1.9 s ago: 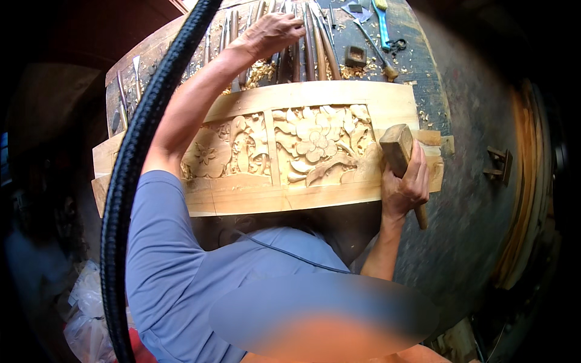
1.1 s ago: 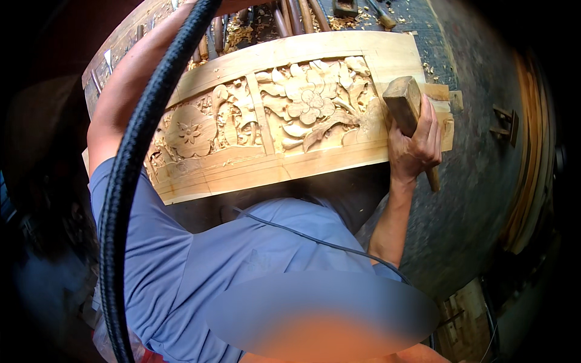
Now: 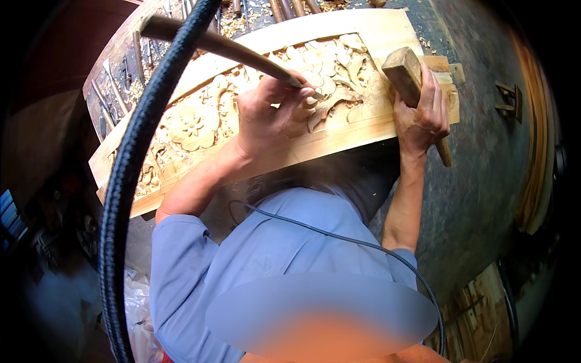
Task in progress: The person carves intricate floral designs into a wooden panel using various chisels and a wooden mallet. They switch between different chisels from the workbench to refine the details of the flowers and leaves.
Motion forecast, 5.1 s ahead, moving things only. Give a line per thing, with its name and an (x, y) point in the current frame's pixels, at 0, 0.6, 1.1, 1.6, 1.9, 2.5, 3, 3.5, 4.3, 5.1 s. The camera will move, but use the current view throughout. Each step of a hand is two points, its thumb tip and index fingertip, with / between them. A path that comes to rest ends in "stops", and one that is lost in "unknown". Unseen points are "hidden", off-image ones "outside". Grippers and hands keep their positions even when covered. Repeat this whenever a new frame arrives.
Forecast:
wooden mallet: (412, 93) (412, 93) (455, 74) (459, 87) (461, 96) (464, 123) (464, 137) (536, 112) hidden (440, 93)
long wooden-handled chisel: (243, 55) (255, 63) (297, 50) (305, 50) (312, 50) (263, 70) (270, 67) (338, 79) (378, 89) (359, 97)
left hand: (310, 95)/(303, 81) (310, 95)/(312, 87) (326, 97)/(321, 89) (321, 99)/(321, 94) (320, 98)/(320, 92) (316, 102)/(316, 99) (309, 93)/(310, 90) (321, 96)/(325, 88) (332, 102)/(331, 98) (339, 105)/(341, 93)
right hand: (407, 82)/(423, 65) (408, 82)/(423, 65) (436, 66)/(470, 36) unknown

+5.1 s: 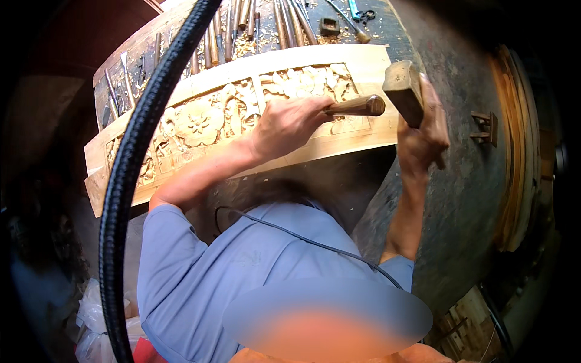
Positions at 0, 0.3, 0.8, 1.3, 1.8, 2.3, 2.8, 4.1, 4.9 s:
wooden mallet: (410, 104) (387, 100) (387, 101) (385, 101) (383, 100) (384, 100) (489, 109) (382, 112) (384, 109)
long wooden-handled chisel: (345, 108) (316, 40) (254, 55) (230, 79) (256, 95) (266, 90) (357, 104) (251, 98) (271, 76)
left hand: (329, 114)/(331, 104) (319, 65)/(318, 53) (286, 82)/(280, 71) (292, 97)/(287, 81) (311, 112)/(309, 104) (311, 112)/(309, 106) (328, 114)/(327, 105) (297, 112)/(292, 101) (302, 108)/(307, 90)
right hand: (409, 100)/(424, 76) (388, 99)/(394, 75) (386, 99)/(394, 77) (385, 97)/(394, 78) (385, 98)/(392, 76) (384, 102)/(391, 76) (465, 90)/(484, 83) (377, 112)/(390, 89) (376, 104)/(392, 81)

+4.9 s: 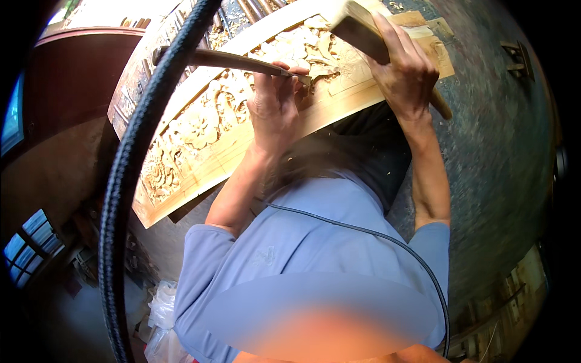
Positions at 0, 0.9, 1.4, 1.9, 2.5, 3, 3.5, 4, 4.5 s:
wooden mallet: (379, 50) hidden (119, 37) hidden outside (301, 13) (285, 25) (241, 31) outside
long wooden-handled chisel: (238, 62) (245, 47) (238, 50) (238, 51) (205, 111) (226, 75) (235, 70) (253, 58) (249, 45)
left hand: (287, 79)/(280, 60) (291, 75)/(291, 63) (296, 72)/(290, 66) (292, 71)/(288, 68) (263, 88)/(258, 84) (288, 75)/(282, 70) (288, 73)/(285, 66) (298, 73)/(293, 63) (302, 68)/(300, 60)
right hand: (371, 48)/(371, 13) outside unknown

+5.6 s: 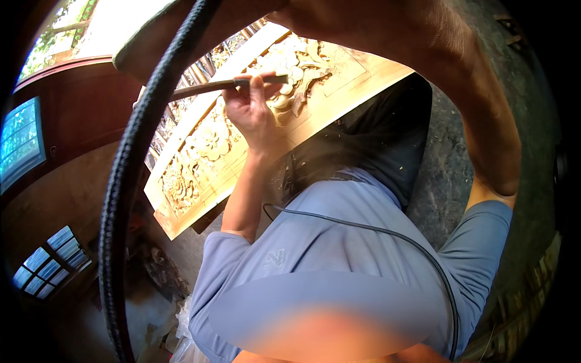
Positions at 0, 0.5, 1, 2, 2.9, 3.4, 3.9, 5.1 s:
wooden mallet: (195, 32) (201, 43) (195, 49) (105, 41) (181, 18) (220, 31) outside (387, 18)
long wooden-handled chisel: (222, 85) (232, 91) (234, 91) (239, 58) (293, 82) (237, 90) (247, 68) (176, 101)
left hand: (256, 75)/(254, 76) (286, 86)/(280, 84) (287, 85)/(280, 83) (290, 77)/(285, 74) (304, 87)/(304, 84) (292, 82)/(287, 80) (295, 77)/(292, 73) (224, 99)/(219, 86)
right hand: outside outside outside outside outside outside outside (365, 15)/outside

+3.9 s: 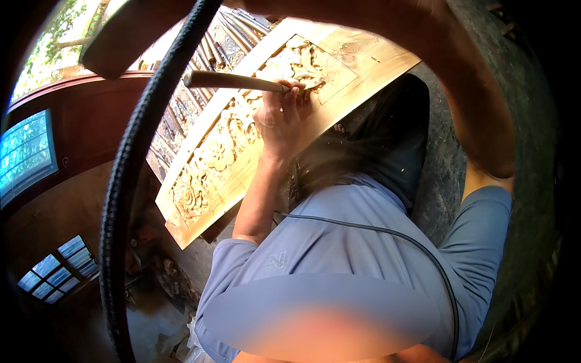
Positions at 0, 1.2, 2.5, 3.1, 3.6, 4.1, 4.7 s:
wooden mallet: (141, 27) (373, 24) (360, 35) (366, 32) (366, 34) stops
long wooden-handled chisel: (243, 83) (182, 115) (192, 94) (170, 88) (217, 47) (214, 41) (214, 41)
left hand: (292, 89)/(289, 85) (227, 112)/(222, 101) (230, 102)/(229, 103) (208, 92)/(210, 89) (237, 60)/(235, 56) (235, 61)/(235, 66) (216, 49)/(217, 51)
right hand: outside (353, 23)/outside (347, 43)/(344, 8) (353, 40)/(347, 4) (352, 43)/(347, 8) stops

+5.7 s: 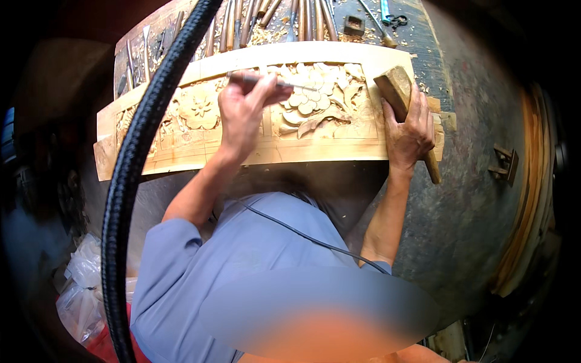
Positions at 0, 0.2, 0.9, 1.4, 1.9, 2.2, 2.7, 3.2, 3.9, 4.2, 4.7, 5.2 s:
wooden mallet: (404, 111) (405, 111) (404, 111) (404, 111) (387, 73) (319, 63) (263, 78) (265, 82) (256, 85) (247, 88) (240, 100) (267, 69)
short thin chisel: (271, 82) (275, 110) (275, 121) (275, 119) (274, 122) (276, 124) (272, 123) (259, 125) (262, 125) (260, 123) (275, 123) (290, 123)
left hand: (275, 74)/(279, 75) (275, 106)/(277, 104) (276, 117)/(284, 113) (273, 114)/(285, 112) (270, 115)/(285, 116) (271, 118)/(286, 116) (267, 114)/(286, 118) (268, 115)/(284, 119) (269, 115)/(283, 115) (272, 115)/(284, 116) (275, 114)/(286, 114) (296, 121)/(303, 116)
right hand: (387, 103)/(415, 83) (387, 103)/(415, 83) (386, 103)/(414, 84) (386, 103)/(415, 83) (371, 75)/(384, 46) (321, 66)/(297, 26) (250, 73)/(226, 51) (239, 93)/(231, 79) (233, 94)/(226, 80) (226, 97)/(215, 84) (227, 98)/(206, 90) (256, 73)/(222, 61)

